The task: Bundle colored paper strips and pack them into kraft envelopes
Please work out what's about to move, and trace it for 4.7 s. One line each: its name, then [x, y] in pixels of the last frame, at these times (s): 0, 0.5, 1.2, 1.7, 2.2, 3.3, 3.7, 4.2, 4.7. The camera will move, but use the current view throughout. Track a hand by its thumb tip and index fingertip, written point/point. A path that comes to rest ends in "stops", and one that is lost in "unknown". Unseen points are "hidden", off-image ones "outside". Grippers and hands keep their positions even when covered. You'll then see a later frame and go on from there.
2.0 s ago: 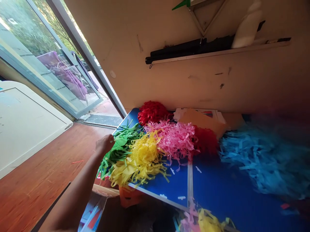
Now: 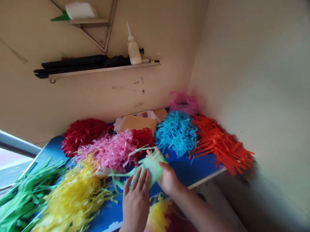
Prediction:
light green fringed paper sheet: [151, 167] [157, 166] [154, 175] [154, 174] [155, 174] [155, 170] stops
left hand: [142, 185]/[150, 171] [155, 183]/[159, 172] [144, 177]/[145, 181] [144, 172]/[142, 179] [147, 181]/[152, 179] [148, 169]/[145, 176] [146, 171]/[148, 171] [150, 173]/[150, 172] [146, 174]/[148, 174]
right hand: [158, 162]/[150, 153] [168, 182]/[162, 173] [163, 169]/[164, 172] [162, 166]/[164, 168] [165, 170]/[160, 169] [162, 165]/[164, 167] [161, 165]/[162, 164] [161, 166]/[162, 168] [159, 166]/[161, 169]

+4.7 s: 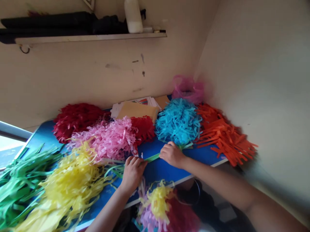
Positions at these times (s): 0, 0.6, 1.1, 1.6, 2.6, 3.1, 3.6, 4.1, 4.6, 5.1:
light green fringed paper sheet: [153, 158] [153, 157] [153, 157] [154, 159] [162, 178] [157, 186] [128, 187] [149, 182] [153, 184] [153, 184]
left hand: [145, 162]/[148, 162] [144, 158]/[143, 161] [149, 160]/[150, 159] [146, 160]/[146, 162] [156, 183]/[162, 180] [154, 179]/[157, 178] [116, 181]/[115, 179] [148, 175]/[149, 174] [152, 178]/[153, 180] [155, 181]/[155, 179]
right hand: [159, 155]/[160, 158] [161, 152]/[163, 152] [157, 155]/[159, 155] [160, 155]/[162, 155] [158, 178]/[162, 184] [155, 179]/[157, 174] [163, 144]/[160, 144] [154, 166]/[152, 166] [157, 174]/[157, 172] [160, 175]/[158, 176]

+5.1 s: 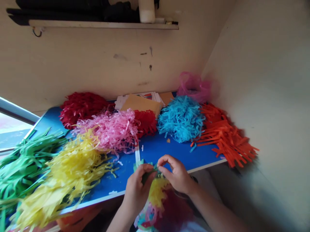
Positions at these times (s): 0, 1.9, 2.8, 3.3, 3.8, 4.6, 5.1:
light green fringed paper sheet: [152, 174] [145, 171] [153, 207] [139, 220] outside outside outside
thin white string: hidden hidden [166, 160] [187, 189] outside outside outside
left hand: [154, 171]/[154, 170] [156, 178]/[156, 178] [157, 183]/[155, 184] [156, 200]/[157, 201] outside outside outside/[164, 230]

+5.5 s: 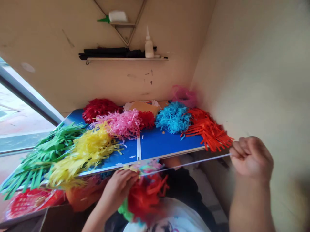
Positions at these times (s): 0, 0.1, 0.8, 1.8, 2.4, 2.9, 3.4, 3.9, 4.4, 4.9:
light green fringed paper sheet: [125, 208] [113, 191] [124, 209] [193, 206] [195, 200] [174, 195] [156, 190] [157, 198] hidden hidden
multicolored paper strip bundle: [146, 192] [138, 184] [141, 192] [183, 185] [179, 191] [133, 158] [148, 177] [151, 183] stops
thin white string: [186, 164] [167, 166] [178, 166] [148, 172] [135, 179] [102, 173] [118, 179] [125, 185] [160, 150] [160, 151]
left hand: [145, 176]/[147, 180] [151, 174]/[152, 179] [134, 179]/[134, 184] [137, 170]/[139, 173] [131, 180]/[133, 173] [70, 186]/[75, 181] [104, 184]/[105, 186] [114, 185]/[114, 193] [156, 188]/[157, 175] [147, 179]/[147, 181]
right hand: [233, 143]/[233, 151] [187, 155]/[186, 160] [215, 148]/[213, 151] [208, 160]/[205, 161] [212, 163]/[209, 163] [164, 159]/[163, 159] [168, 167]/[167, 170] [168, 175]/[168, 172] [161, 182]/[162, 185] [163, 177]/[159, 168]

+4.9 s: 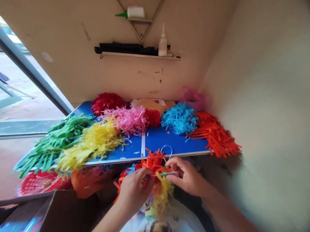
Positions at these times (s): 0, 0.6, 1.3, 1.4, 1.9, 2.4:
light green fringed paper sheet: hidden [162, 197] [165, 175] [166, 172] [168, 159] hidden
multicolored paper strip bundle: [150, 180] [159, 179] [156, 172] [155, 172] [135, 165] [145, 176]
thin white string: [166, 150] [143, 170] [195, 178] [190, 181] [153, 174] [169, 146]
left hand: [151, 176]/[151, 178] [136, 167]/[135, 166] unknown
right hand: [167, 175]/[164, 166] [184, 162]/[184, 166] [175, 161]/[178, 165] [173, 159]/[177, 163] [151, 168]/[155, 183] [150, 181]/[153, 188]

